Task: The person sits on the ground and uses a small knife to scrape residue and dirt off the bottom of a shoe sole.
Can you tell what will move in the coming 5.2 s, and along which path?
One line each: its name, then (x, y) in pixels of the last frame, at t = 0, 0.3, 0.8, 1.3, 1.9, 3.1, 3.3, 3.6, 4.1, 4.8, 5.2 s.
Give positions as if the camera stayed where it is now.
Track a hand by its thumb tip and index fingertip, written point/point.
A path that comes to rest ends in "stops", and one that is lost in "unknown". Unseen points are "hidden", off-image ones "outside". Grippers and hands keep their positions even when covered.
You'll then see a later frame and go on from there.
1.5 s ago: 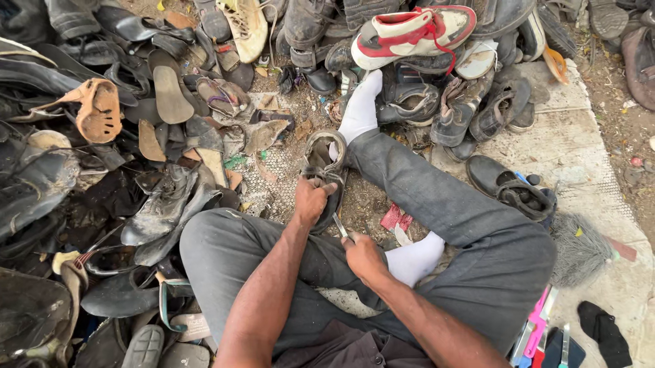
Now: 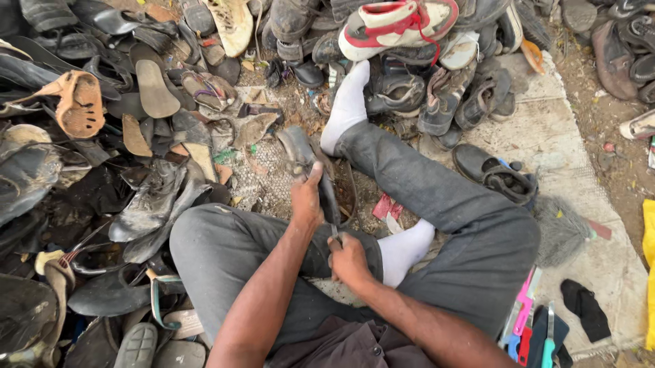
small knife: (336, 237) (350, 212) (323, 168) (317, 144) (235, 61) (324, 195) (326, 198) (326, 198) (323, 211) (343, 224) (328, 216)
worn grey strapped shoe upper: (305, 169) (287, 167) (271, 171) (261, 160) (253, 155) (284, 164) (283, 166) (282, 169) (270, 180) (262, 196) (253, 204)
dirty brown insole: hidden (314, 161) (308, 158) (297, 153) (172, 75) (159, 92) stops
dark rubber shoe sole: (344, 194) (327, 198) (320, 183) stops
left hand: (317, 166)/(320, 172) (307, 181)/(298, 178) (283, 178)/(279, 188) (267, 171)/(275, 183) (268, 167)/(278, 177) (307, 196)/(288, 192) (306, 196)/(287, 193) (305, 197)/(289, 196) (298, 205)/(283, 205) (294, 214)/(280, 221) (286, 215)/(273, 220)
right hand: (331, 239)/(331, 248) (354, 229)/(350, 231) (322, 173)/(325, 165) (318, 158)/(320, 151) (235, 83)/(239, 82) (330, 198)/(327, 194) (332, 204)/(330, 201) (326, 201)/(324, 198) (328, 214)/(327, 213) (354, 232)/(347, 224) (339, 226)/(334, 222)

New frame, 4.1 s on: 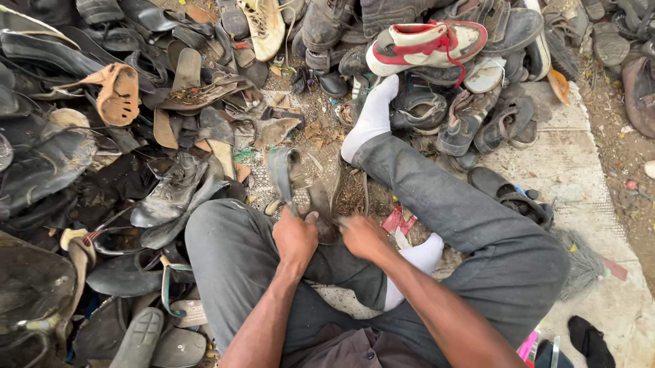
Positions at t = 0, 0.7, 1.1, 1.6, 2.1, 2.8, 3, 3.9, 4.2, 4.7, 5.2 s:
small knife: (338, 222) (357, 237) (343, 227) (329, 215) (317, 215) (337, 214) (342, 213) (370, 211) (364, 209) (366, 211) (383, 198)
worn grey strapped shoe upper: (292, 186) (283, 201) (274, 208) (258, 213) (251, 215) (107, 225) (19, 170) (150, 185) stops
dark rubber shoe sole: (351, 194) (351, 194) (351, 194) (351, 194) (351, 194) (351, 194) (351, 194) (226, 135) (78, 103) (212, 99) (356, 208)
left hand: (315, 213)/(300, 211) (311, 222)/(296, 227) (303, 222)/(289, 225) (289, 218)/(285, 220) (283, 221)/(278, 222) (193, 206)/(176, 209) (84, 173)/(60, 182) (194, 154)/(191, 158) (111, 128)/(93, 111) (196, 131)/(187, 130) (327, 205)/(339, 219)
right hand: (342, 225)/(341, 224) (367, 246)/(361, 237) (352, 238)/(348, 234) (338, 235)/(336, 219) (325, 245)/(328, 217) (331, 261)/(330, 238) (345, 240)/(347, 220) (363, 227)/(363, 219) (357, 226)/(358, 217) (355, 224)/(355, 220) (374, 215)/(367, 212)

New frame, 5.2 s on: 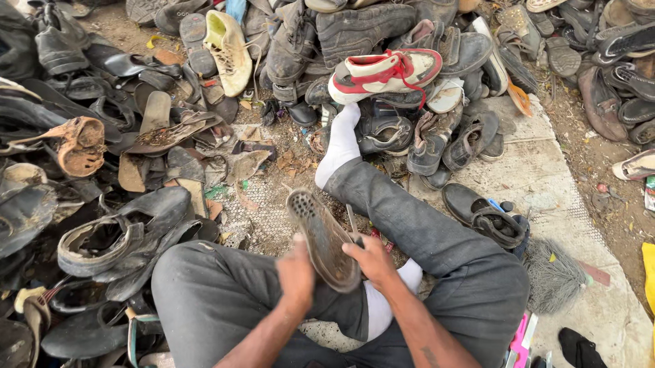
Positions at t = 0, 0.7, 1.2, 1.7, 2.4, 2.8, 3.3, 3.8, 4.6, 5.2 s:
small knife: (354, 226) hidden hidden hidden (331, 235) (329, 237) (323, 233) (305, 214) (305, 214) (302, 209)
dusty black shoe: (470, 140) (470, 140) (481, 141) (289, 211) (290, 198) stops
left hand: (299, 238)/(313, 252) (279, 205)/(284, 214) (310, 214)/(301, 205) (284, 230)/(276, 208) (268, 207)/(268, 209) (298, 224)/(286, 209) (285, 209)/(285, 208) (284, 218)/(284, 211) (283, 219)/(285, 221) (289, 218)/(291, 213)
right hand: (346, 244)/(340, 240) (507, 131)/(503, 136) (444, 176)/(455, 177) (274, 273)/(286, 242) (337, 248)/(335, 245) (336, 250)/(335, 245) (327, 239)/(328, 231) (311, 226)/(313, 215) stops

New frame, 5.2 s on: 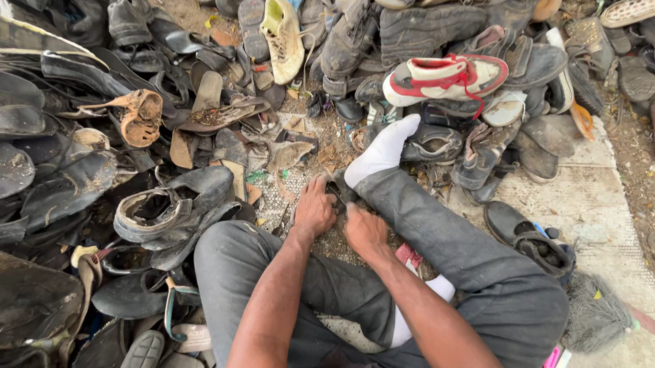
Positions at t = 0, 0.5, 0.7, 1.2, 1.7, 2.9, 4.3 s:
small knife: (345, 202) (347, 209) (354, 228) (340, 214) (335, 218) (329, 250) (380, 258)
dusty black shoe: (337, 188) (337, 187) (338, 189) (337, 192) (339, 190) (339, 199) (363, 209)
left hand: (332, 210)/(335, 206) (332, 209)/(333, 208) (332, 206)/(332, 209) (330, 207)/(331, 207) (332, 205)/(331, 204) (344, 210)/(334, 190) (388, 237)/(377, 231)
right hand: (353, 219)/(353, 215) (352, 217)/(351, 213) (356, 234)/(357, 229) (345, 217)/(340, 217) (337, 221)/(332, 221) (334, 256)/(328, 258) (378, 262)/(378, 259)

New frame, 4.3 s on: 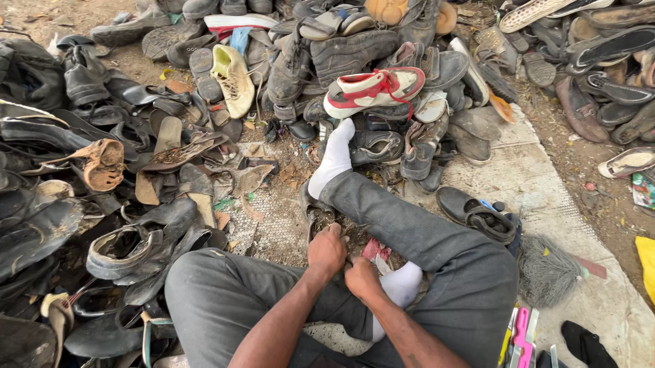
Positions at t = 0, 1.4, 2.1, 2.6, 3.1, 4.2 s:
dusty black shoe: (322, 215) (328, 214) (328, 217) (329, 217) (328, 219) (341, 222)
left hand: (349, 236)/(339, 233) (340, 228)/(329, 237) (345, 227)/(335, 240) (342, 223)/(338, 234) (338, 220)/(338, 229) (341, 250)/(343, 235)
right hand: (347, 264)/(348, 262) (357, 259)/(358, 260) (350, 279)/(357, 284) (352, 272)/(358, 276) (349, 265)/(352, 265) (350, 258)/(354, 261)

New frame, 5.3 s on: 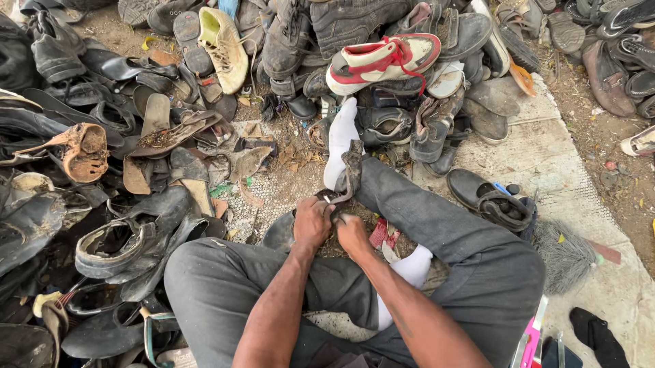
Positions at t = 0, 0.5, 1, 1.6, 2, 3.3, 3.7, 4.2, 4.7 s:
small knife: (333, 208) (329, 223) (333, 224) (328, 226) (320, 223) (316, 226) (325, 247) (342, 232) (346, 257)
dusty black shoe: (307, 215) (303, 211) (302, 216) (305, 202) (305, 200) (299, 203) (304, 203) (311, 188) (314, 189)
left hand: (331, 206)/(327, 206) (322, 199)/(318, 198) (311, 185)/(308, 188) (314, 195)/(309, 200) (307, 190)/(303, 197) (297, 191)/(295, 195) (300, 190)/(300, 195) (332, 213)/(309, 210) (329, 204)/(309, 204)
right hand: (336, 218)/(339, 222) (331, 231)/(332, 230) (330, 227)/(335, 230) (326, 230)/(329, 233) (322, 234)/(324, 239) (315, 229)/(318, 234) (319, 252)/(322, 257) (337, 233)/(342, 235) (342, 258)/(348, 269)

